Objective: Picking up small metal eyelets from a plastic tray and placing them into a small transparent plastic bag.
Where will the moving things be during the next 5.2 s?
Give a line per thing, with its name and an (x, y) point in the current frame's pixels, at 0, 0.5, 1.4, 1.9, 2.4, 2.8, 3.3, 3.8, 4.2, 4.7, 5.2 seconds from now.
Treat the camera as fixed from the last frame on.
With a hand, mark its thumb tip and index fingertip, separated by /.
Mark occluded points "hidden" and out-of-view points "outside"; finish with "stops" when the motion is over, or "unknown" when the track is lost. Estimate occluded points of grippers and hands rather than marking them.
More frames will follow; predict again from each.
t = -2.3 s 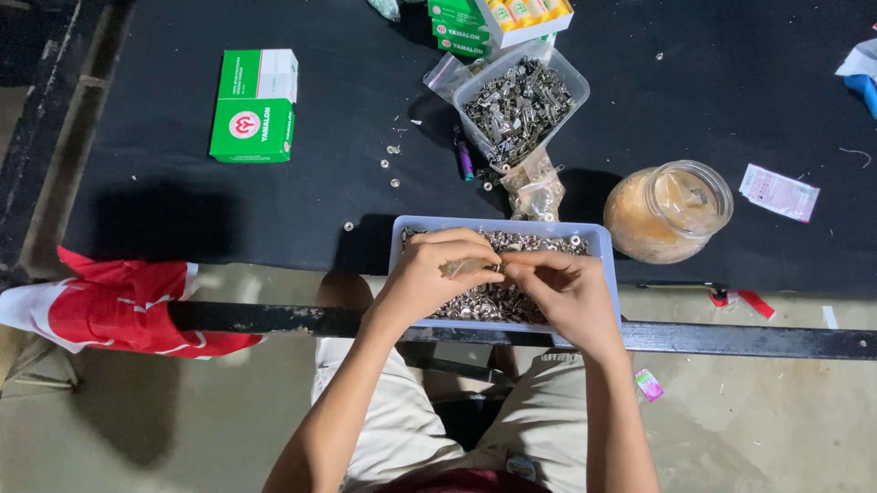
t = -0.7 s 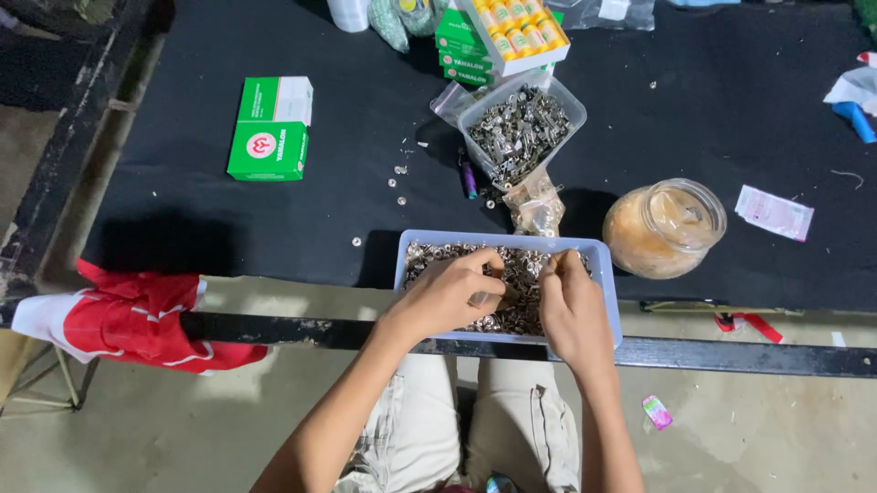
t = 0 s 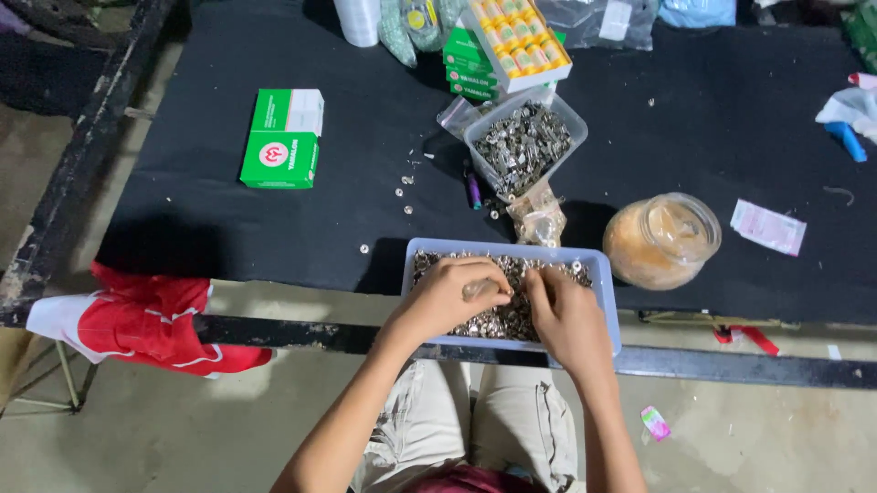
small transparent plastic bag: (477, 289) (479, 284) (478, 291) (475, 286) (481, 285) (477, 280) (475, 278) (488, 256) (487, 255) (490, 263) (496, 265)
left hand: (508, 300)/(511, 290) (511, 292)/(516, 279) (483, 301)/(498, 284) (485, 303)/(515, 268) (494, 302)/(513, 248) (508, 303)/(507, 240) (482, 300)/(499, 229) (496, 274)/(485, 254) (492, 266)/(485, 256) (499, 274)/(498, 257) (494, 281)/(497, 266)
right hand: (532, 273)/(525, 306) (522, 281)/(516, 304) (504, 295)/(498, 287) (485, 296)/(476, 282) (496, 295)/(495, 276) (541, 282)/(514, 235) (476, 295)/(481, 284) (543, 286)/(548, 271) (501, 274)/(506, 256) (507, 288)/(507, 262) (519, 282)/(511, 260)

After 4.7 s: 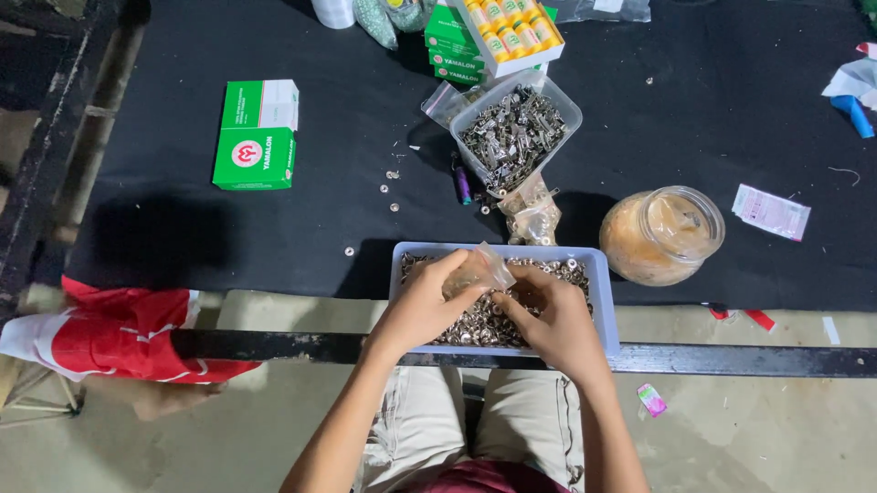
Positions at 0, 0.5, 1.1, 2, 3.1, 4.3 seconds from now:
right hand: (497, 296)/(496, 267) (509, 290)/(501, 265) (515, 289)/(506, 272) (525, 289)/(514, 265) (495, 291)/(501, 271) (506, 289)/(518, 273)

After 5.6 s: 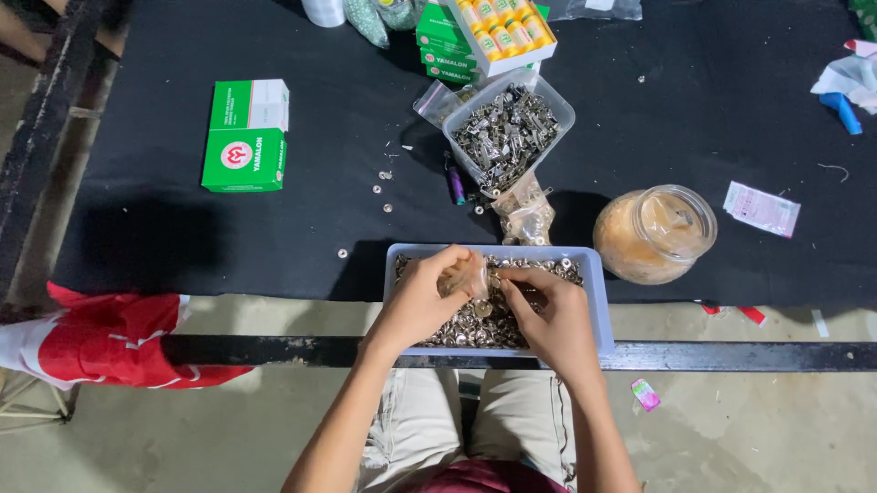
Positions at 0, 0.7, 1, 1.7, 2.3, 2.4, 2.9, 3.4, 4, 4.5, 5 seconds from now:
left hand: (475, 289)/(480, 267) (477, 296)/(487, 268) (476, 291)/(477, 258) (485, 301)/(484, 261) (485, 302)/(489, 266) (482, 295)/(483, 261) (476, 277)/(467, 242) (492, 290)/(483, 237) (498, 308)/(491, 261) (490, 309)/(495, 258) (477, 275)/(483, 248)
right hand: (508, 283)/(496, 270) (491, 298)/(489, 287) (491, 298)/(489, 289) (510, 277)/(507, 269) (507, 281)/(502, 268) (516, 274)/(507, 261) (508, 300)/(499, 281) (523, 288)/(522, 273) (528, 277)/(532, 272) (516, 284)/(512, 279) (552, 279)/(533, 262)

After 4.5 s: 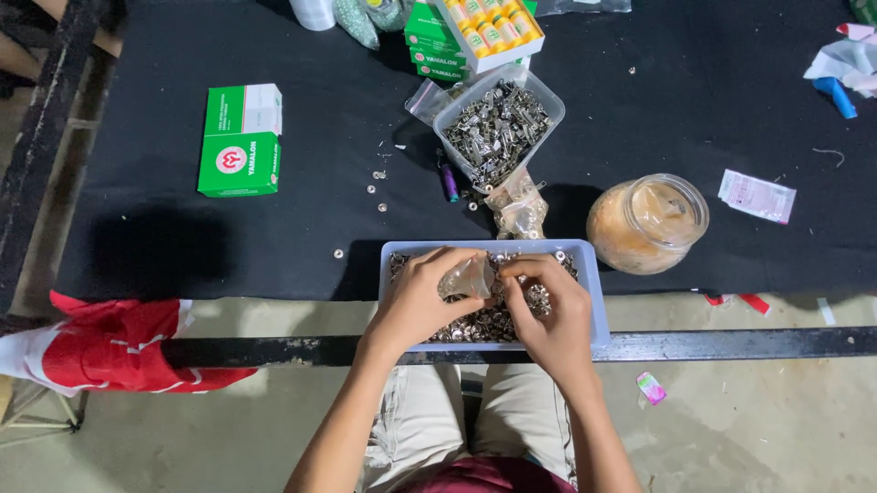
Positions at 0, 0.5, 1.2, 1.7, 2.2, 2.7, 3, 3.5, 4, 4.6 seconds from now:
small transparent plastic bag: (467, 278) (456, 265) (465, 270) (465, 273) (472, 287) (474, 291) (473, 292) (467, 275) (451, 253) (467, 276)
left hand: (484, 302)/(487, 251) (470, 268)/(476, 241) (471, 281)/(486, 242) (475, 288)/(487, 242) (485, 316)/(496, 257) (490, 321)/(498, 264) (491, 322)/(497, 267) (492, 302)/(491, 243) (474, 264)/(482, 231) (479, 268)/(490, 252)
right hand: (509, 276)/(504, 271) (545, 270)/(525, 253) (525, 293)/(518, 276) (532, 272)/(525, 267) (504, 293)/(504, 287) (503, 293)/(503, 283) (499, 299)/(506, 285) (534, 276)/(524, 263) (526, 271)/(528, 253) (520, 270)/(518, 256)

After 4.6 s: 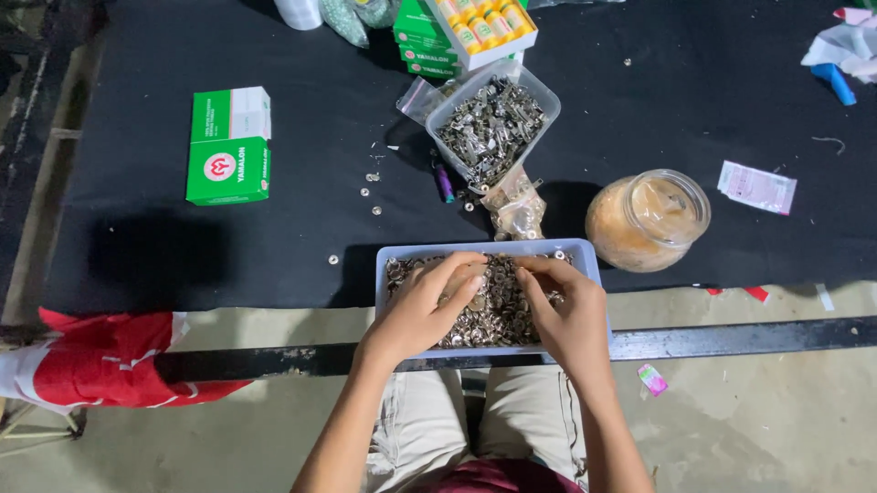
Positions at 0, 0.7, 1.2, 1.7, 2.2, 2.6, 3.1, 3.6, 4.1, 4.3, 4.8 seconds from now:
small transparent plastic bag: (465, 282) (472, 294) (470, 296) (439, 252) (433, 248) (473, 271) (437, 251) (399, 240) (419, 240) (420, 244) (446, 273)
left hand: (477, 274)/(488, 257) (489, 309)/(498, 273) (487, 310)/(492, 280) (450, 250)/(457, 235) (433, 247)/(451, 231) (476, 272)/(492, 250) (438, 245)/(452, 224) (373, 230)/(408, 219) (401, 229)/(423, 219) (444, 236)/(434, 220) (458, 264)/(467, 259)
right hand: (520, 274)/(516, 260) (500, 294)/(499, 285) (498, 294)/(491, 291) (492, 309)/(477, 294) (482, 329)/(473, 330) (526, 279)/(528, 271) (507, 282)/(498, 263) (410, 345)/(415, 286) (436, 320)/(432, 294) (466, 316)/(459, 292) (492, 311)/(478, 281)

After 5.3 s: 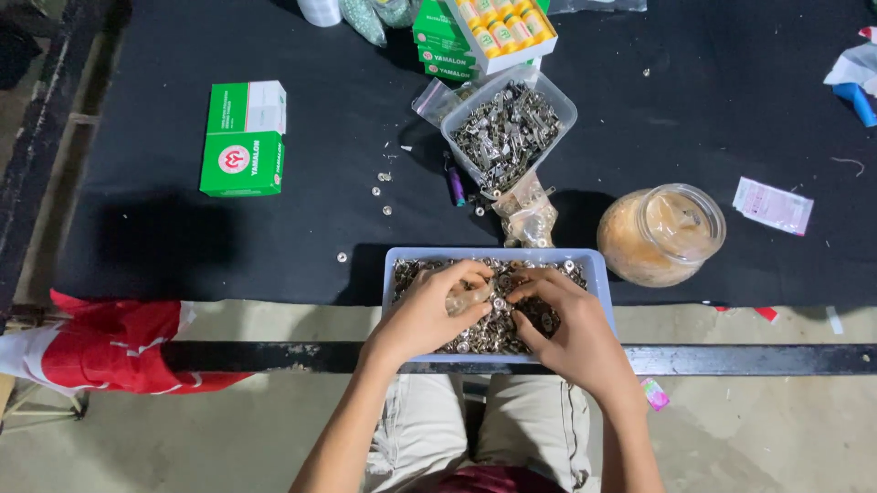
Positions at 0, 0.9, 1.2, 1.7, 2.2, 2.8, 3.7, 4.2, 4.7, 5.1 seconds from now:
left hand: (485, 303)/(493, 274) (479, 305)/(493, 261) (483, 301)/(498, 263) (489, 306)/(502, 277) (494, 316)/(503, 291) (487, 301)/(501, 275) (486, 309)/(497, 253) (488, 314)/(500, 292) (495, 319)/(501, 273) (489, 330)/(499, 273)
right hand: (519, 315)/(508, 296) (508, 309)/(501, 290) (496, 313)/(493, 295) (496, 314)/(492, 297) (498, 324)/(494, 312) (514, 308)/(501, 306) (500, 312)/(505, 299) (501, 314)/(501, 299) (516, 301)/(512, 287) (470, 314)/(460, 298)

